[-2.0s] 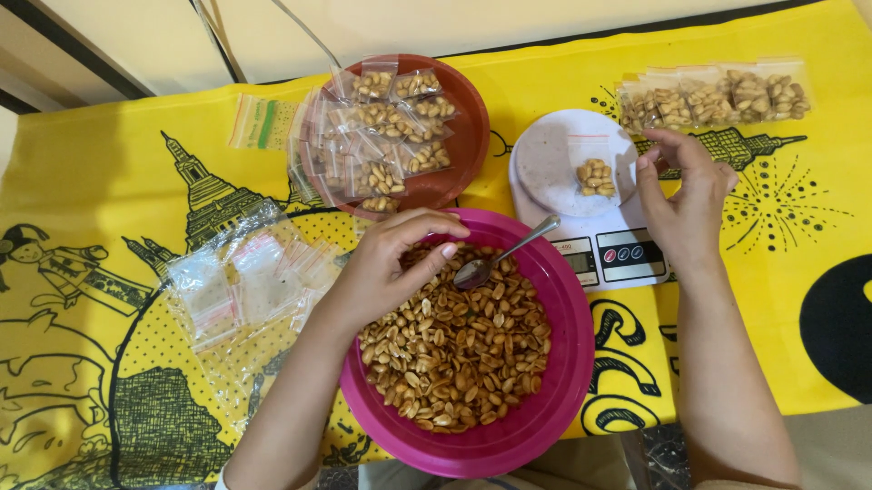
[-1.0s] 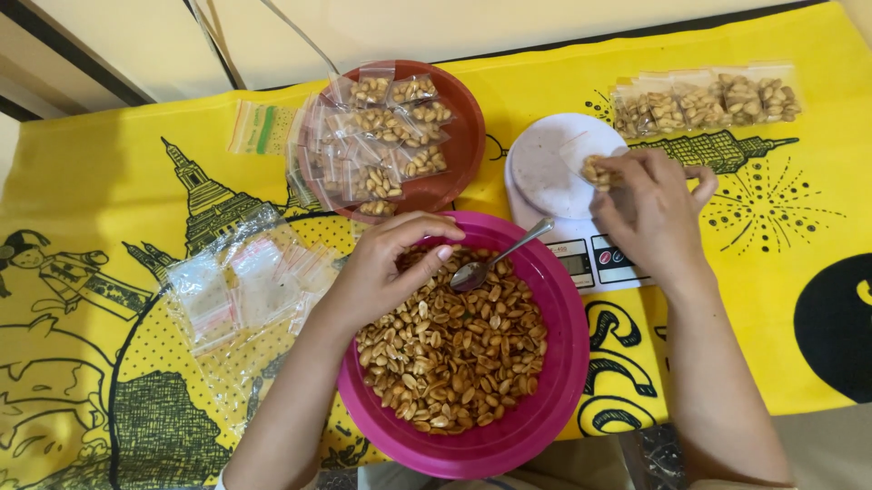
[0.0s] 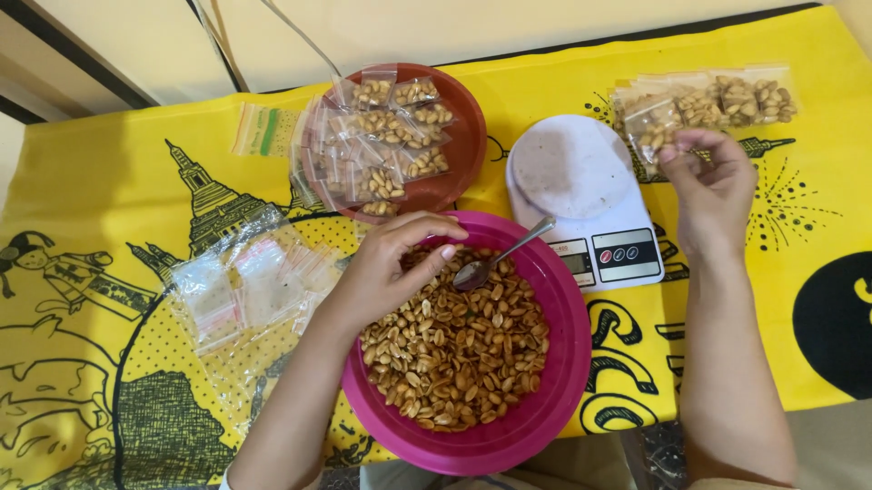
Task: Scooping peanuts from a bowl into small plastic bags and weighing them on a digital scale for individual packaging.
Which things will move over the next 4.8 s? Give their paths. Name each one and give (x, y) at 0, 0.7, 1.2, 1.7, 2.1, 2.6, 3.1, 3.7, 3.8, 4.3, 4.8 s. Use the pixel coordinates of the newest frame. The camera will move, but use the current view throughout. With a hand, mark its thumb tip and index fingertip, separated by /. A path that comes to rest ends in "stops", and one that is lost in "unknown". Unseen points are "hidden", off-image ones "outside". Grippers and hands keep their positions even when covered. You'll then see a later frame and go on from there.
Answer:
small clear zip bag of peanuts: (654, 131) (704, 117) (699, 119) (697, 121) (686, 127) (684, 121) (690, 122) (689, 135) stops
right hand: (661, 152)/(677, 135) (700, 137)/(716, 131) (688, 142)/(705, 127) (686, 141)/(699, 137) (702, 135)/(706, 138) (689, 140)/(702, 130) (692, 137)/(703, 132) (692, 141)/(696, 132) (694, 141)/(699, 137) (696, 145)/(707, 140) (691, 144)/(696, 141)

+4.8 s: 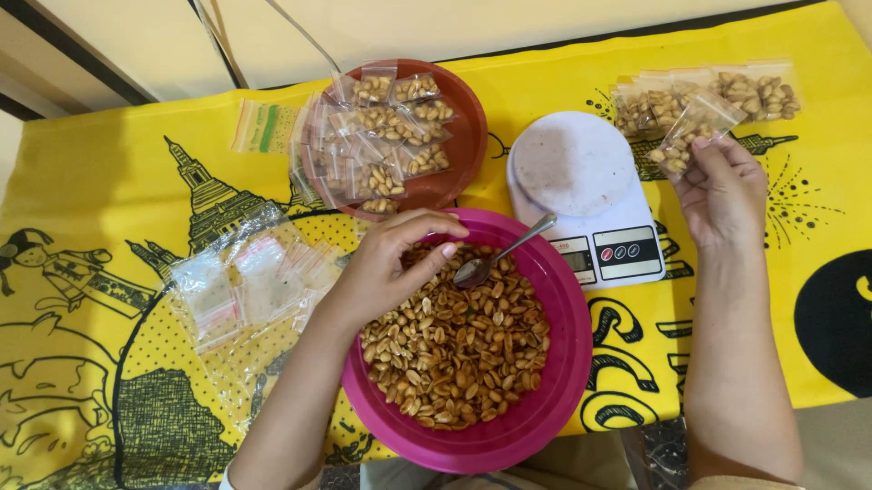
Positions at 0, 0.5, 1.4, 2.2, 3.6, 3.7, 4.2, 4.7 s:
small clear zip bag of peanuts: (692, 136) (714, 129) (696, 95) (656, 102) stops
small clear zip bag of peanuts: (376, 206) (376, 206) (376, 206) (376, 206) (376, 206) (376, 206) (377, 196) (445, 250)
left hand: (454, 250)/(467, 233) (454, 248)/(468, 234) (454, 250)/(468, 234) (454, 251)/(467, 235) (397, 220)/(374, 189) (392, 242)/(387, 202) (379, 200)/(385, 185) (429, 233)/(437, 225)
right hand: (693, 141)/(699, 139) (715, 138)/(723, 127) (672, 88)/(695, 75) (650, 106)/(656, 84) (570, 177)/(557, 168) (574, 174)/(563, 168) (598, 160)/(583, 153) (543, 226)/(551, 202)

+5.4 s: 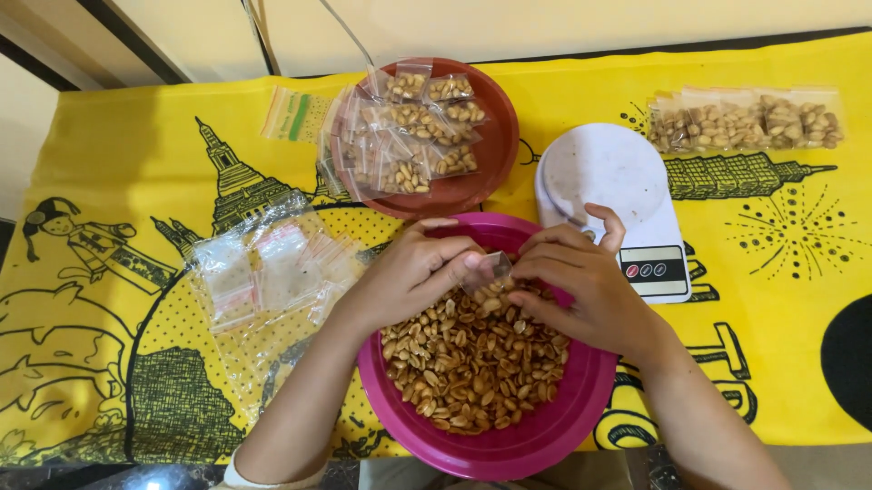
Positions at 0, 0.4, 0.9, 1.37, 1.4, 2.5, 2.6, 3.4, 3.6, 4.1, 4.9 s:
small clear zip bag of peanuts: (490, 279) (498, 272) (495, 283) (497, 276) (497, 277) (608, 191) (641, 153) (611, 174) stops
left hand: (480, 255)/(487, 274) (503, 320)/(495, 275) (498, 313)/(500, 269) (492, 309)/(496, 270) (492, 309)/(495, 271) (488, 277)/(503, 241) (488, 276)/(504, 250) (484, 271)/(500, 256) stops
right hand: (506, 293)/(509, 281) (519, 280)/(516, 272) (509, 293)/(513, 284) (499, 302)/(511, 282) (499, 300)/(508, 280) (614, 201)/(611, 195) (645, 175)/(654, 158) (645, 177)/(649, 157) (644, 177)/(648, 159) (644, 177)/(645, 160) (640, 180)/(638, 167)

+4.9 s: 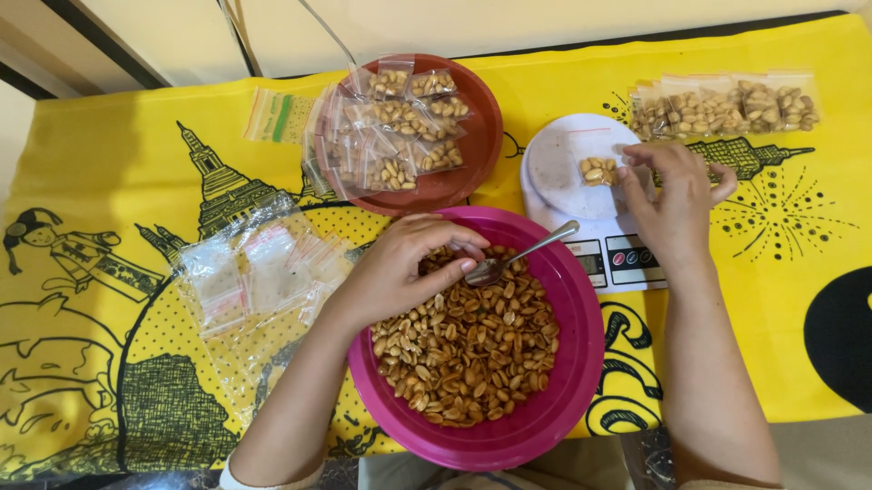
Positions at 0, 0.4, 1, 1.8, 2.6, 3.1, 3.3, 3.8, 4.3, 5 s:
small clear zip bag of peanuts: (595, 163) (595, 163) (595, 163) (596, 171) (593, 177) (596, 188) (479, 256) (468, 256) (499, 233) (475, 261)
left hand: (473, 263)/(487, 248) (473, 263)/(487, 248) (473, 263)/(487, 248) (472, 262)/(487, 248) (470, 261)/(486, 247) (480, 277)/(486, 251) (480, 304)/(490, 236) (476, 269)/(481, 244) (461, 239)/(460, 207) (481, 272)/(476, 281)
right hand: (625, 168)/(622, 156) (632, 168)/(613, 159) (640, 176)/(617, 167) (614, 176)/(621, 157) (594, 189)/(600, 179) (606, 199)/(616, 189) (493, 278)/(495, 265) (488, 246)/(481, 236) (520, 221)/(511, 215) (489, 275)/(475, 270)

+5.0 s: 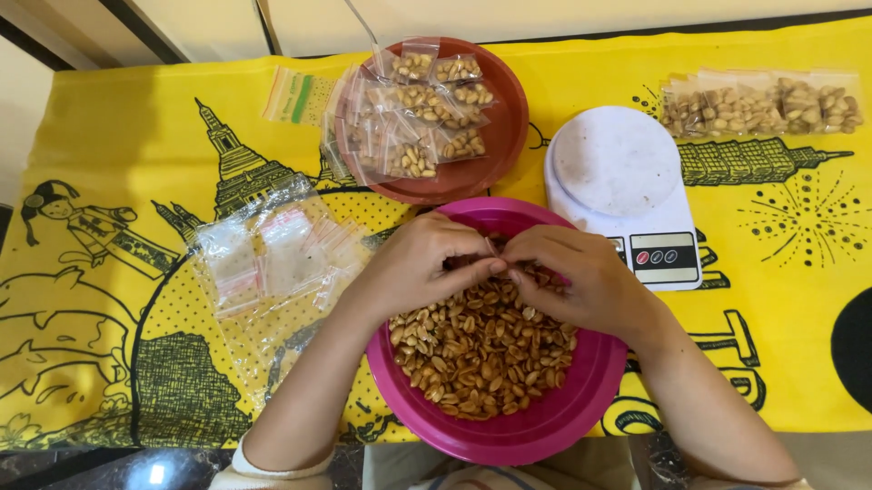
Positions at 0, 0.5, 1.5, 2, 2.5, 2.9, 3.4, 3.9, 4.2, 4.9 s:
left hand: (504, 266)/(498, 274) (502, 268)/(494, 273) (502, 273)/(498, 281) (498, 273)/(493, 285) (493, 280)/(484, 289) (497, 284)/(491, 291) (500, 287)/(488, 293) (493, 287)/(476, 294) (490, 295)/(470, 299) (494, 258)/(503, 206)
right hand: (511, 269)/(498, 263) (509, 265)/(503, 263) (504, 273)/(505, 266) (501, 281)/(507, 275) (504, 277)/(518, 277) (501, 274)/(513, 279) (498, 277)/(510, 281) (499, 276)/(504, 279) (501, 279)/(509, 286) (520, 266)/(515, 262)

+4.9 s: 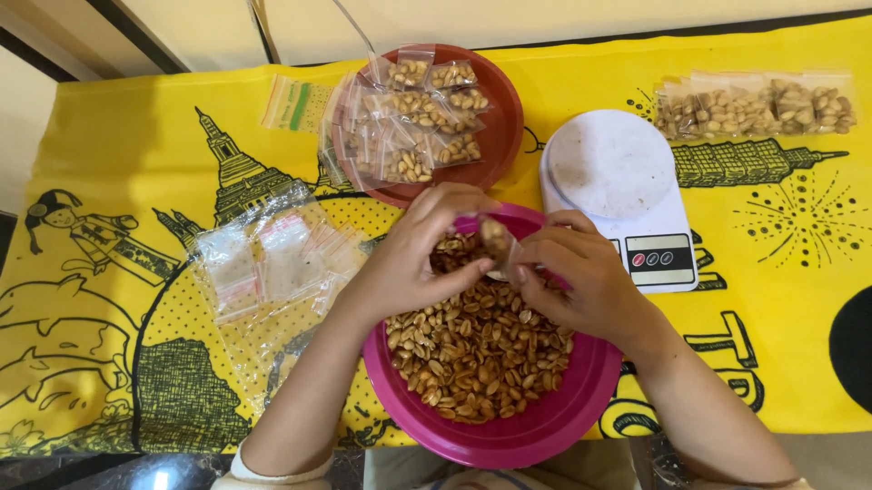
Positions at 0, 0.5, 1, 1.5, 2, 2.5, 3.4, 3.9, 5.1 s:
small clear zip bag of peanuts: (497, 246) (497, 261) (489, 251) (486, 244) (483, 245) (474, 247) (473, 256) stops
metal spoon: (531, 268) (531, 268) (531, 268) (531, 268) (531, 268) (531, 268) hidden hidden (553, 269)
left hand: (488, 261)/(496, 210) (496, 275)/(505, 238) (496, 262)/(504, 254) (486, 246)/(502, 236) (481, 240)/(507, 213) (501, 281)/(510, 203) (502, 287)/(510, 224) (503, 292)/(511, 235) (493, 288)/(507, 236)
right hand: (515, 269)/(510, 265) (519, 268)/(511, 278) (531, 243)/(521, 244) (518, 246)/(517, 242) (506, 267)/(508, 245) (507, 263)/(508, 251) (510, 263)/(503, 257) (506, 267)/(495, 266) (564, 278)/(570, 272)

